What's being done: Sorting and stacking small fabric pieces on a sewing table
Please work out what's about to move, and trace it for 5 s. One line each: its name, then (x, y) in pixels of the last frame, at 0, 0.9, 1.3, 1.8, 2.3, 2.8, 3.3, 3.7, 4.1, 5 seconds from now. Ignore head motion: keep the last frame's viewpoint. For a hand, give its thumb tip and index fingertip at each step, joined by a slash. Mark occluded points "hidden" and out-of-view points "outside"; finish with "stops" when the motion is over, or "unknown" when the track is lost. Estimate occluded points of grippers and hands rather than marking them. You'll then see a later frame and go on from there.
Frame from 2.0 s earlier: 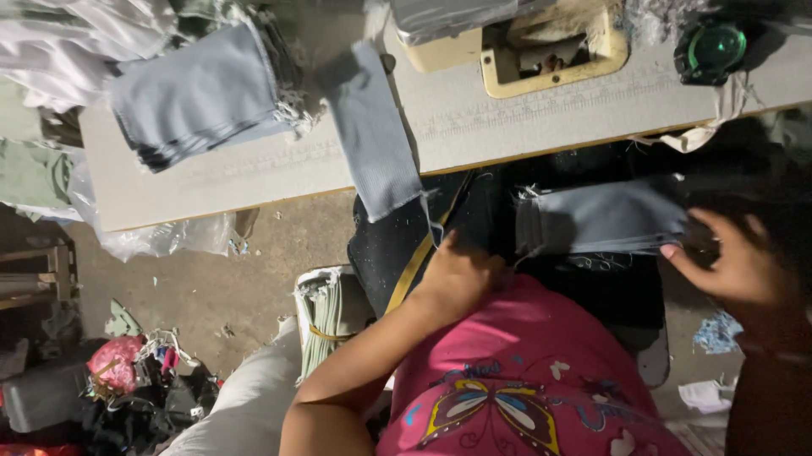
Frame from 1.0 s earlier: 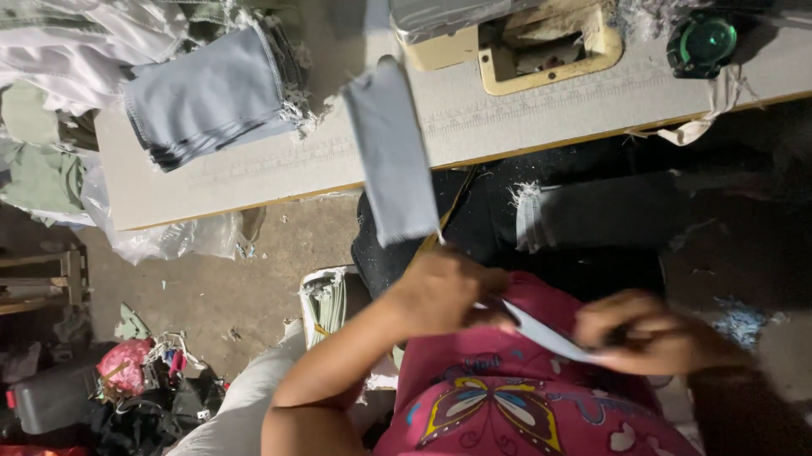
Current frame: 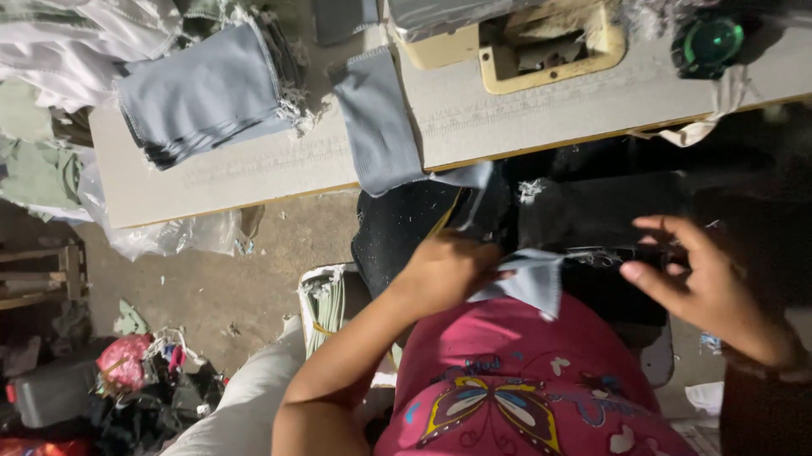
blue-gray fabric piece: (528, 279) (484, 288) (568, 349) (600, 213) (605, 211) (605, 211) hidden hidden hidden hidden
blue-gray fabric piece: (475, 187) (445, 214) (471, 210) (432, 225) (511, 274) (631, 342) (610, 211) (607, 216) (607, 216) hidden
blue-gray fabric piece: (378, 123) (378, 123) (378, 123) (378, 123) (378, 123) (413, 199) (488, 273) (526, 303) (575, 343) (596, 221)
blue-gray fabric piece: (345, 19) (345, 19) (345, 19) (345, 19) (345, 19) (374, 107) (371, 130) (371, 130) (406, 178) (512, 320)
blue-gray fabric piece: hidden hidden hidden hidden hidden hidden hidden hidden (402, 172) (477, 262)
blue-gray fabric piece: hidden hidden hidden hidden hidden hidden hidden hidden (373, 37) (386, 142)
left hand: (511, 276)/(483, 270) (475, 293)/(452, 288) (528, 341)/(523, 319) (486, 272)/(469, 265) (499, 292)/(489, 286) (470, 303)/(442, 283) (485, 271)/(478, 266) (498, 293)/(488, 287) (500, 309)/(493, 289) (496, 325)/(484, 309)
right hand: (632, 273)/(636, 227) (604, 240)/(598, 224) (642, 355)/(631, 332) (664, 236)/(670, 211) (563, 257)/(575, 259) (773, 355)/(756, 349) (682, 246)/(724, 204) (561, 267)/(572, 259) (682, 346)/(663, 350) (518, 338)/(504, 308)

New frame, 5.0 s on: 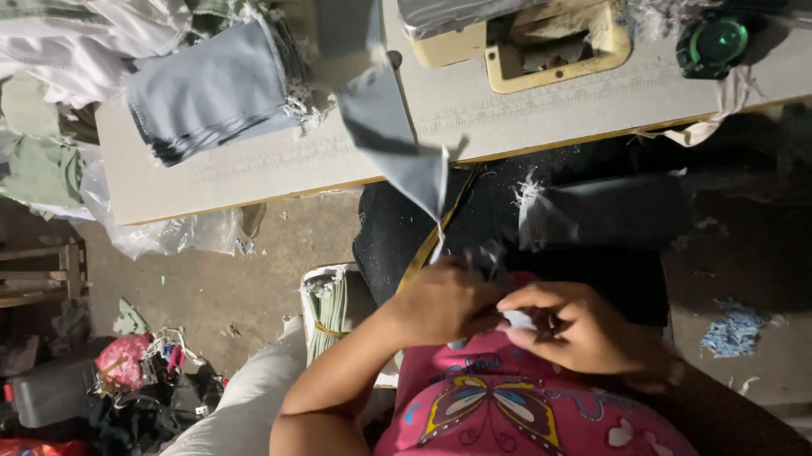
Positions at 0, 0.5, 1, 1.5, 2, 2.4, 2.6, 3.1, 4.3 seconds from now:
blue-gray fabric piece: (518, 318) (495, 342) (527, 336) (634, 187) (609, 215) (609, 215) (609, 215) (609, 215) hidden
blue-gray fabric piece: (482, 260) (453, 278) (484, 270) (474, 255) (511, 282) (513, 275) (534, 316) (619, 203) (604, 218)
blue-gray fabric piece: (393, 139) (383, 151) (383, 151) (383, 151) (383, 151) (383, 151) (383, 151) (405, 212) (477, 255)
blue-gray fabric piece: (345, 25) (351, 44) (351, 44) (351, 44) (351, 44) (351, 44) (351, 44) (357, 94) (395, 138)
left hand: (501, 322)/(489, 307) (482, 345)/(460, 337) (515, 337)/(504, 328) (460, 247)/(459, 234) (497, 280)/(487, 279) (503, 294)/(497, 290) (532, 325)/(538, 304) (473, 253)/(449, 245) (510, 269)/(505, 261)
right hand: (523, 336)/(509, 306) (562, 276)/(575, 260) (544, 353)/(541, 329) (740, 194)/(740, 187) (618, 263)/(623, 243) (566, 268)/(582, 266) (553, 333)/(554, 332) (723, 206)/(711, 206) (554, 272)/(528, 230)

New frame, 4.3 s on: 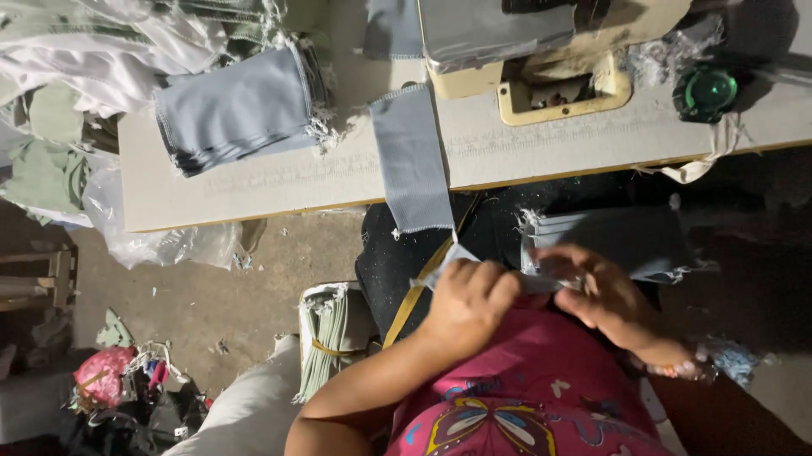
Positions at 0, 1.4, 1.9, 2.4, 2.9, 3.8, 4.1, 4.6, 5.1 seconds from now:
blue-gray fabric piece: (411, 158) (619, 246) hidden hidden hidden hidden hidden hidden hidden
blue-gray fabric piece: (393, 28) hidden (626, 248) (611, 244) (611, 244) hidden hidden hidden hidden
blue-gray fabric piece: hidden hidden hidden (509, 305) (525, 308) (615, 248) (620, 241) stops
blue-gray fabric piece: hidden (446, 238) (437, 232) (440, 251) (457, 251) (435, 235) (448, 244) (512, 282) (674, 301)
blue-gray fabric piece: hidden (406, 133) (406, 133) (408, 144) (412, 151) (413, 129) (416, 145) (416, 145) (473, 292)
blue-gray fabric piece: hidden hidden hidden hidden hidden hidden hidden (365, 48) (417, 115)
left hand: (517, 289)/(512, 282) (520, 294)/(508, 295) (502, 299)/(486, 297) (489, 299)/(489, 298) (513, 305)/(517, 299) (482, 297)/(474, 296) (505, 315)/(496, 307) (523, 312)/(537, 302) (464, 279)/(453, 269)
right hand: (560, 294)/(535, 253) (658, 279)/(687, 257) (713, 247)/(716, 231) (692, 275)/(710, 239) (564, 288)/(583, 297) (707, 265)/(707, 239) (640, 292)/(656, 269) (577, 334)/(574, 290) (763, 276)/(754, 260)

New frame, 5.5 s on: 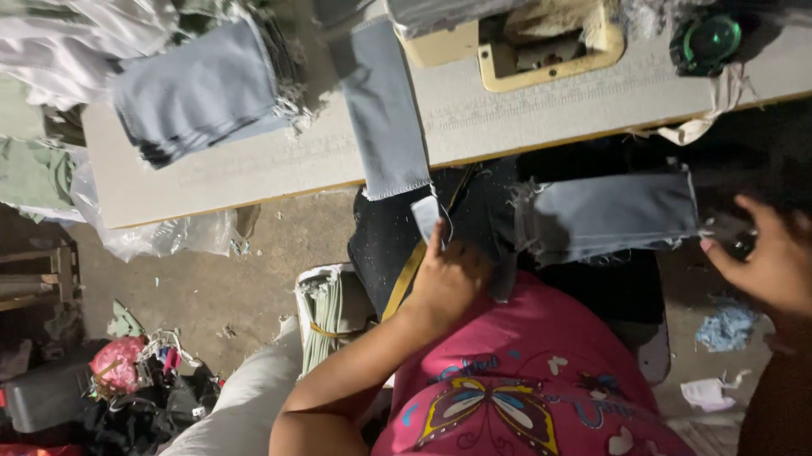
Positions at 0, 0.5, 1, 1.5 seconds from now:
blue-gray fabric piece: (431, 224) (427, 231) (567, 359) (620, 185)
blue-gray fabric piece: (383, 110) (383, 110) (398, 162) (456, 242)
blue-gray fabric piece: hidden (334, 9) (350, 35) (338, 78)
left hand: (476, 269)/(486, 262) (496, 285)/(502, 279) (526, 343)/(505, 323) (454, 240)/(432, 243)
right hand: (709, 242)/(737, 199) (577, 255)/(585, 251) (611, 356)/(604, 352) (735, 202)/(722, 184)

